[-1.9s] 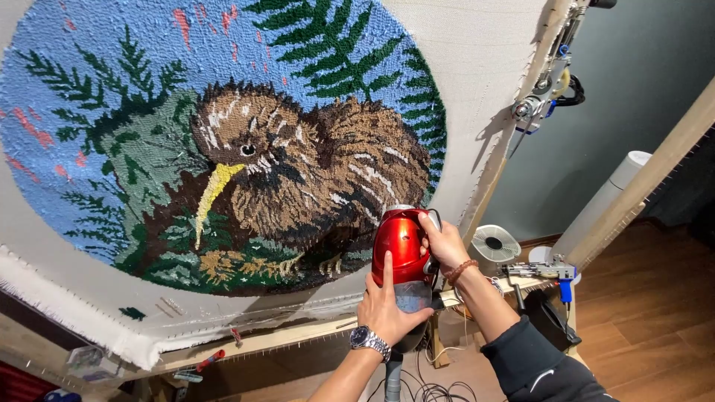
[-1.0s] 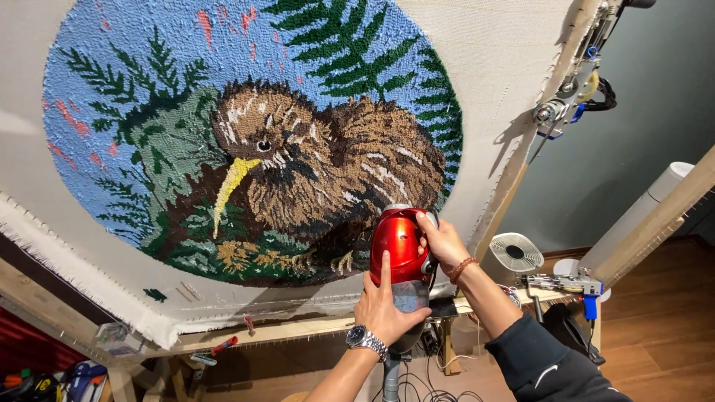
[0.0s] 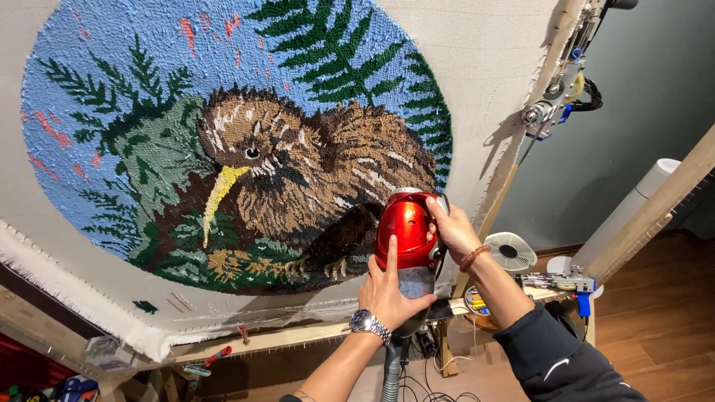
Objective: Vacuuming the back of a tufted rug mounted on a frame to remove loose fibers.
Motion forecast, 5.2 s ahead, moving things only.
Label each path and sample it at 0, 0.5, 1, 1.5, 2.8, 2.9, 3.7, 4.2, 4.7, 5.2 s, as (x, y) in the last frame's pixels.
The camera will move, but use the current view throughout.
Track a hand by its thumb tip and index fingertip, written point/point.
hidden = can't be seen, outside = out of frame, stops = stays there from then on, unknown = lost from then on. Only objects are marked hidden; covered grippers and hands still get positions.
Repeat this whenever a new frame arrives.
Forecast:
red handheld vacuum cleaner: (409, 255) (412, 245) (415, 236) (430, 241) (452, 241) (452, 243) (433, 258) (430, 267) (419, 264) (415, 265)
left hand: (436, 297)/(392, 235) (439, 290)/(391, 223) (446, 281)/(392, 216) (451, 271)/(413, 205) (452, 219)/(407, 212) (450, 222)/(421, 213) (435, 229)/(420, 235) (438, 241)/(418, 244) (432, 241)/(408, 238) (424, 244)/(402, 239)
right hand: (429, 199)/(425, 213) (432, 186)/(432, 204) (431, 175)/(431, 193) (433, 172)/(433, 197) (449, 177)/(449, 181) (454, 173)/(448, 184) (438, 194)/(441, 180) (442, 204)/(439, 196) (426, 224)/(426, 212) (427, 227)/(435, 221)

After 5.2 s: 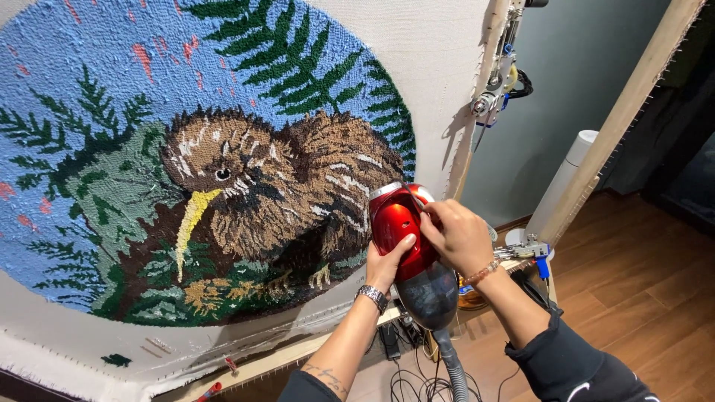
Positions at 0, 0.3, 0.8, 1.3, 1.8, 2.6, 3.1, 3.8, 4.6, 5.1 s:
red handheld vacuum cleaner: (412, 256) (408, 257) (407, 255) (404, 263) (410, 275) (427, 266) (422, 272) (401, 280) (400, 300) (400, 305)
black smartphone: (408, 306) (408, 306) (408, 306) (408, 306) (408, 306) (408, 306) (408, 306) (405, 316) (424, 313) (424, 306)
left hand: (420, 234)/(394, 234) (409, 236)/(388, 235) (397, 230)/(393, 236) (385, 234)/(394, 242) (383, 247)/(404, 255) (400, 245)/(420, 248) (400, 261)/(409, 261) (370, 273)/(387, 272) (366, 292)/(381, 292) (366, 297)/(380, 299)
right hand: (421, 217)/(426, 211) (446, 216)/(446, 214) (427, 260)/(418, 266) (439, 259)/(408, 272) (439, 273)/(408, 282) (475, 259)/(467, 257) (464, 286)/(464, 282) (423, 313)/(412, 295) (434, 320)/(432, 293) (431, 314)/(435, 291)

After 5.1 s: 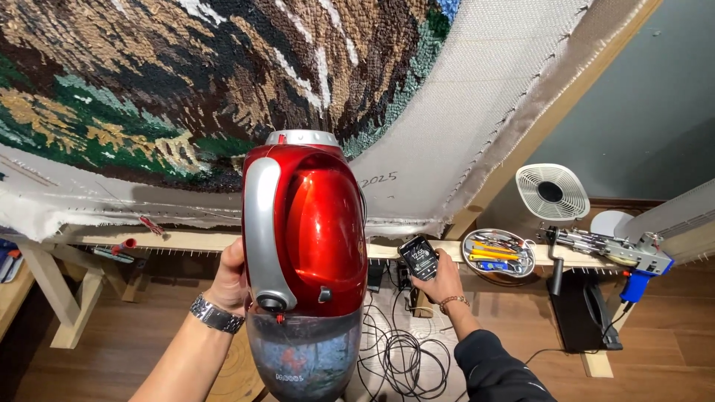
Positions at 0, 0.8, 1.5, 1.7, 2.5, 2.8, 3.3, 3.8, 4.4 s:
red handheld vacuum cleaner: (305, 269) (308, 262) (302, 259) (296, 254) (279, 246) (278, 244) (310, 246) (383, 228) (453, 244)
black smartphone: (420, 258) (422, 252) (414, 254) (407, 250) (393, 244) (385, 242) hidden hidden hidden
left hand: (241, 230)/(266, 245) (249, 225)/(277, 238) (245, 225)/(274, 235) (240, 227)/(269, 236) (225, 228)/(263, 216) (221, 220)/(274, 213) (239, 215)/(320, 207) (299, 173)/(380, 171) (354, 138)/(436, 184)
right hand: (412, 279)/(435, 250) (408, 272)/(435, 245) (411, 276)/(423, 241) (412, 269)/(416, 234) (400, 265)/(406, 233) (378, 259)/(387, 235) (408, 193)/(366, 179) (485, 315)/(418, 230) (533, 351)/(457, 303)

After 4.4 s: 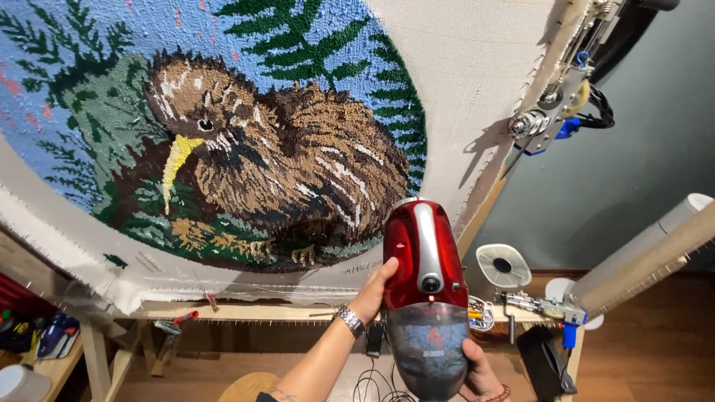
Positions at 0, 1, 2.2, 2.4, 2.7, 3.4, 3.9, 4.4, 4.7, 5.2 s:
red handheld vacuum cleaner: (426, 293) (408, 262) (408, 295) (404, 295) (395, 296) (376, 267) (385, 263) (383, 252) (386, 234) (376, 208)
left hand: (395, 260)/(417, 270) (353, 229)/(357, 199) (368, 258)/(365, 223) (363, 257)/(363, 224) (354, 255)/(358, 223) (354, 256)/(346, 206) (371, 254)/(355, 204) (370, 241)/(354, 192) (376, 224)/(355, 175) (361, 197)/(341, 144)
right hand: (463, 338)/(433, 327) (459, 297)/(437, 295) (460, 338)/(437, 325) (452, 339)/(430, 322) (441, 339)/(418, 324) (407, 305)/(400, 287) (414, 300)/(405, 283) (414, 289)/(405, 271) (421, 261)/(400, 260) (416, 239)/(393, 239)

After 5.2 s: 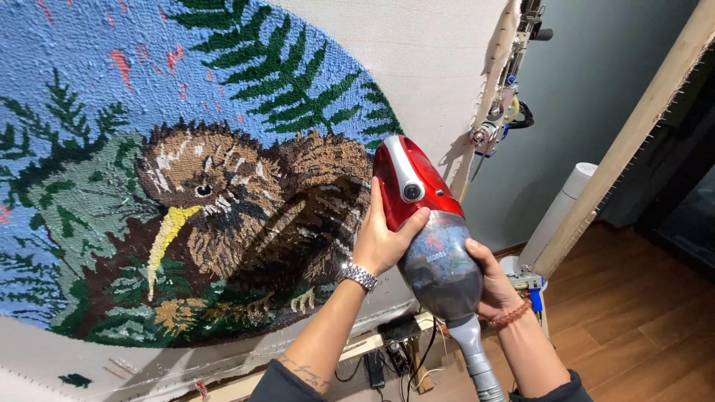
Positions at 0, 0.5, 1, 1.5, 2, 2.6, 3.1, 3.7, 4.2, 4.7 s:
red handheld vacuum cleaner: (425, 221) (425, 223) (407, 216) (356, 212) (355, 208) (416, 224) (435, 265) (429, 299) (412, 314) (399, 319)
left hand: (430, 211)/(374, 176) (429, 213)/(375, 179) (408, 204)/(353, 169) (348, 201)/(295, 166) (348, 196)/(296, 158) (415, 212)/(365, 181) (432, 257)/(384, 230) (427, 287)/(390, 263) (405, 303)/(381, 284) (399, 306)/(373, 294)
right hand: (464, 238)/(435, 245) (466, 236)/(440, 244) (450, 227)/(424, 238) (398, 222)/(376, 232) (399, 221)/(377, 230) (452, 234)/(428, 245) (469, 279)/(444, 274) (457, 307)/(439, 308) (435, 319)/(422, 323) (419, 324)/(409, 324)

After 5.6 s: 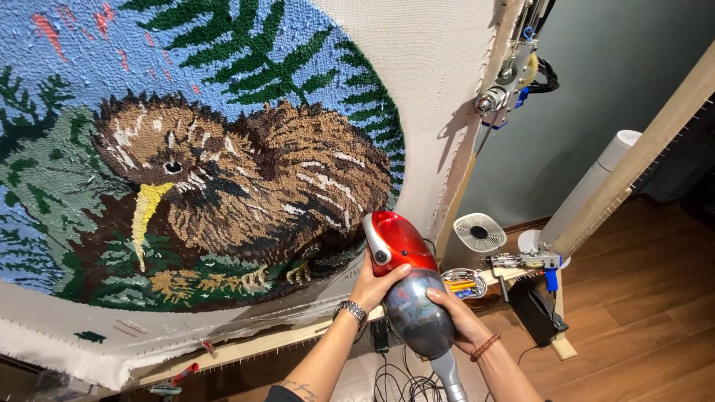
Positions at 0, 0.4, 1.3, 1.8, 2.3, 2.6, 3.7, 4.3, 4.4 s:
red handheld vacuum cleaner: (407, 277) (419, 255) (420, 257) (412, 249) (428, 289) (433, 295) (416, 259) (412, 247) (411, 243)
left hand: (408, 269)/(384, 239) (422, 248)/(395, 212) (425, 250)/(391, 213) (400, 232)/(372, 207) (363, 176)/(390, 187) (374, 172)/(399, 181) (351, 175)/(373, 177) (362, 199)/(376, 204) (369, 205)/(385, 210)
right hand: (427, 292)/(419, 278) (443, 274)/(433, 253) (445, 276)/(433, 255) (434, 272)/(428, 253) (466, 318)/(450, 298) (469, 324)/(455, 298) (444, 281)/(430, 274) (438, 266)/(427, 262) (433, 263)/(424, 256)

